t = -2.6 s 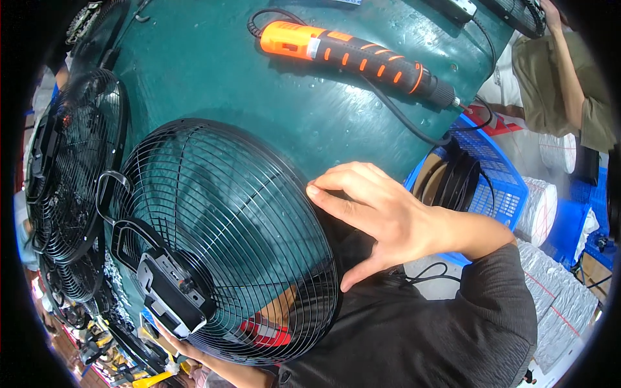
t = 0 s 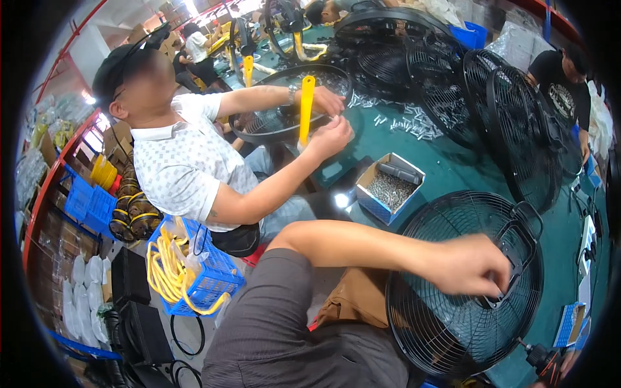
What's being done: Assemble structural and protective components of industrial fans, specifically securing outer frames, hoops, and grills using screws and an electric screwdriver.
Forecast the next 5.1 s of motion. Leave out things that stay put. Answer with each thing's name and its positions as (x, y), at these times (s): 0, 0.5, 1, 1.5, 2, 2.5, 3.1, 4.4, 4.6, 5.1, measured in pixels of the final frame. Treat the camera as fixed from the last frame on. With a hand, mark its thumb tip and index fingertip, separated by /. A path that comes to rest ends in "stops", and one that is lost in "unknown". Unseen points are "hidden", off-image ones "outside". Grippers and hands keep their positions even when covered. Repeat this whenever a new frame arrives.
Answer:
black wire fan grill with motor mount and handle: (466, 283) (466, 283) (466, 283) (466, 283) (469, 296) (469, 299) (475, 300) (478, 304) (473, 305) (485, 311)
orange and black electric screwdriver: hidden hidden hidden hidden hidden (564, 345) (567, 336) hidden (573, 318) (566, 347)
small silver screw: hidden (522, 329) (525, 334) (540, 337) hidden hidden hidden hidden hidden hidden
left hand: (491, 293)/(496, 287) (513, 334)/(516, 330) (521, 337)/(523, 332) (536, 335)/(538, 331) (527, 328)/(523, 334) (524, 330)/(519, 337) (523, 335)/(518, 337) (522, 336)/(526, 332) (518, 335)/(526, 330) (521, 343)/(525, 342)

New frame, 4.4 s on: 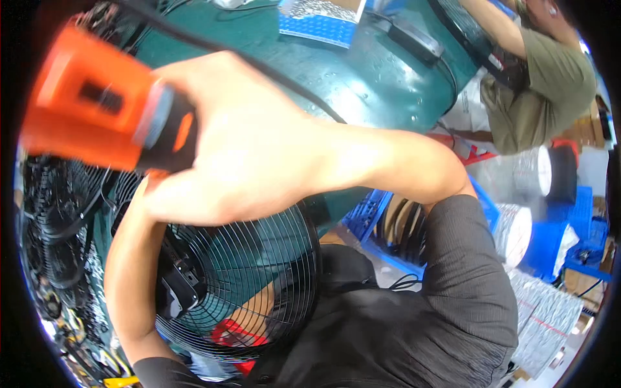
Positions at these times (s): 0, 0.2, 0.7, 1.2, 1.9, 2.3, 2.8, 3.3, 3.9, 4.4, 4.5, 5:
black wire fan grill with motor mount and handle: (218, 254) (222, 260) (227, 244) (218, 240) (209, 246) (209, 246) (209, 246) (209, 246) (209, 241) (208, 241) (209, 240) (203, 234)
orange and black electric screwdriver: (136, 116) (151, 151) (279, 98) (382, 80) (405, 107) (413, 124) (420, 168) (408, 174) (319, 240) (300, 265) (300, 262) (307, 269)
small silver screw: hidden hidden hidden hidden (271, 149) (262, 143) (268, 135) (266, 144) hidden hidden hidden hidden
left hand: (261, 192)/(267, 162) (257, 202)/(264, 162) (278, 185)/(284, 166) (278, 179)/(271, 167) (274, 132)/(267, 140) (264, 126)/(263, 141) (265, 117)/(268, 138) (262, 151)/(269, 149) (254, 183)/(275, 180) (261, 188)/(277, 185) (262, 187)/(277, 184) (259, 181)/(270, 178)
right hand: (166, 190)/(163, 149) (190, 192)/(197, 163) (339, 101)/(330, 93) (364, 59)/(353, 62) (505, 94)/(468, 26) (551, 152)/(540, 56) (516, 291)/(576, 171) (523, 285)/(564, 147) (346, 307)/(357, 205) (315, 323)/(321, 256) (313, 321)/(320, 251) (277, 278)/(302, 219)

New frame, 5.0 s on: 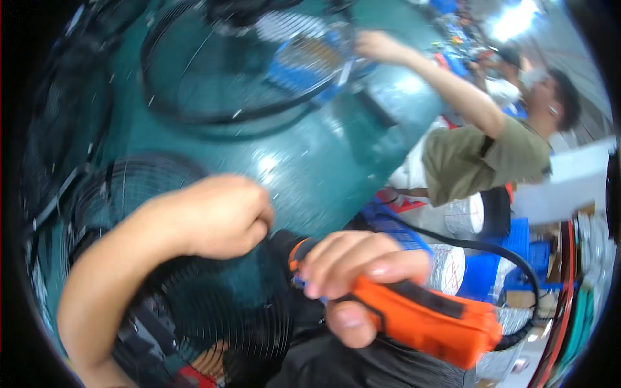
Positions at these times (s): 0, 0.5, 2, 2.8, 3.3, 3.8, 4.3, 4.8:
black wire fan grill with motor mount and handle: (180, 276) (185, 267) (188, 329) (161, 299) (159, 296) (156, 292) stops
orange and black electric screwdriver: (383, 299) (388, 287) (406, 182) (302, 255) (326, 253) (354, 270) (339, 257) (341, 205)
left hand: (251, 229)/(257, 226) (257, 226)/(262, 223) (212, 253)/(218, 197) outside/(173, 378) (215, 387)/(156, 380) outside (108, 369)/(101, 361) (102, 383)/(96, 375)
right hand: (340, 315)/(388, 265) (311, 270)/(358, 230) (358, 215)/(353, 168) (274, 270)/(282, 248) (300, 258)/(300, 236) (310, 258)/(326, 222) (300, 250)/(313, 213) (311, 201)/(313, 168)

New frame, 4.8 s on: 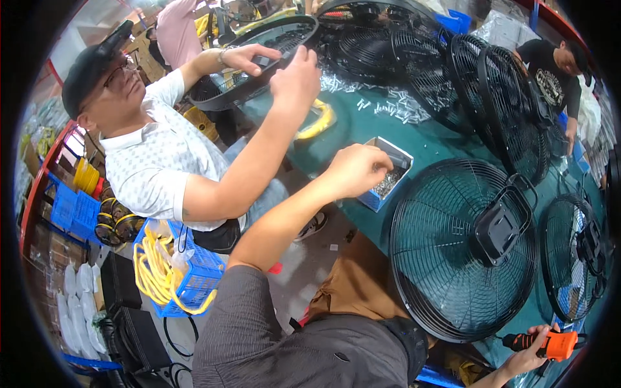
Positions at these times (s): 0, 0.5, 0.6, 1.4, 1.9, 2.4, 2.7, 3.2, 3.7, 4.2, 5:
black wire fan grill with motor mount and handle: (464, 250) (464, 250) (464, 250) (464, 250) (464, 250) (453, 272) (451, 269) (452, 269) (454, 265) (459, 255) (453, 267)
orange and black electric screwdriver: (543, 343) outside outside outside (490, 385) (508, 357) (501, 352) (508, 347) (510, 362) (529, 367) (503, 369)
small silver screw: hidden (422, 351) (425, 354) (434, 358) (462, 340) (471, 333) hidden hidden hidden hidden (461, 336)
left hand: (384, 174)/(388, 170) (423, 348)/(433, 352) (427, 348)/(437, 353) (440, 350)/(445, 360) (451, 346)/(461, 352) (427, 348)/(433, 340) (412, 340)/(420, 328) (400, 333)/(407, 317) (403, 328)/(409, 315) (399, 316)/(400, 303) (402, 335)/(408, 326)

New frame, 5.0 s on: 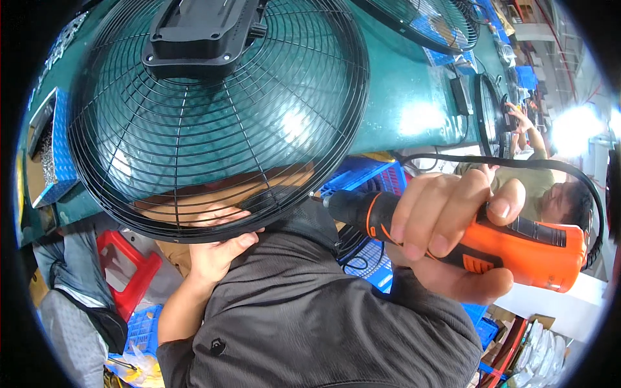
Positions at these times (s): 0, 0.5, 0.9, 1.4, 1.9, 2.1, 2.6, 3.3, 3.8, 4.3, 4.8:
black wire fan grill with motor mount and handle: (215, 107) (215, 113) (215, 115) (211, 116) (203, 115) (204, 114) (217, 112) (219, 100) (245, 86) (262, 71) (248, 69)
orange and black electric screwdriver: (456, 235) (441, 242) (431, 252) (423, 262) (429, 277) (415, 288) (447, 231) (452, 246) (453, 212) (438, 197) (421, 192)
left hand: (253, 238)/(248, 215) (256, 241)/(251, 218) (256, 241)/(253, 222) (258, 239)/(255, 224) (261, 239)/(252, 216) (261, 238)/(253, 219) (255, 238)/(252, 221) (251, 235)/(248, 219) (274, 278)/(278, 261) (314, 223)/(304, 205) (312, 211)/(308, 204)
right hand: (496, 303)/(511, 203) (481, 321)/(499, 227) (446, 343)/(473, 250) (434, 347)/(459, 243) (419, 344)/(412, 323) (407, 355)/(412, 333) (483, 298)/(483, 214) (455, 302)/(458, 267) (450, 235)/(445, 185) (412, 204)/(414, 176) (395, 204)/(396, 176)

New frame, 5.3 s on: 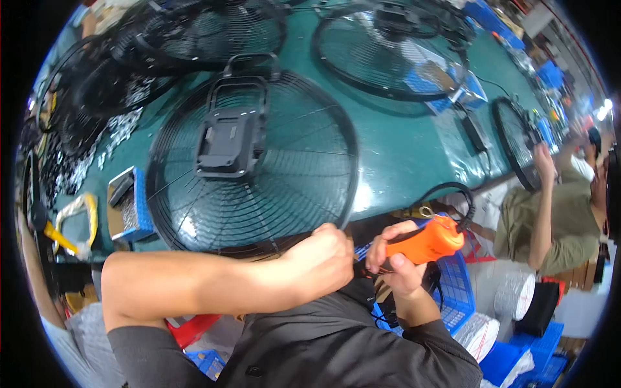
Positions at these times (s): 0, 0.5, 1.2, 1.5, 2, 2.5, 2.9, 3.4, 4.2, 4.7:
black wire fan grill with motor mount and handle: (252, 167) (252, 166) (252, 181) stops
orange and black electric screwdriver: (412, 249) (410, 250) (445, 231) (442, 219) (429, 231) (440, 237) (418, 295) (404, 308) (376, 322) (361, 307)
small silver screw: hidden hidden hidden hidden hidden (197, 303) (305, 298) (313, 294) (313, 262) (306, 257)
left hand: (326, 269)/(320, 265) (330, 269)/(325, 263) (225, 272)/(225, 257) (126, 216)/(125, 208) (131, 212)/(131, 210) (190, 302)/(197, 301) (294, 295)/(313, 299) (303, 288)/(324, 297) (316, 268)/(336, 262) (316, 270)/(340, 259)
right hand: (394, 258)/(392, 232) (397, 260)/(395, 232) (509, 237)/(455, 195) (501, 223)/(453, 185) (489, 238)/(438, 193) (489, 230)/(464, 186) (498, 313)/(490, 250) (453, 341)/(455, 293) (371, 378)/(391, 346) (353, 357)/(375, 327)

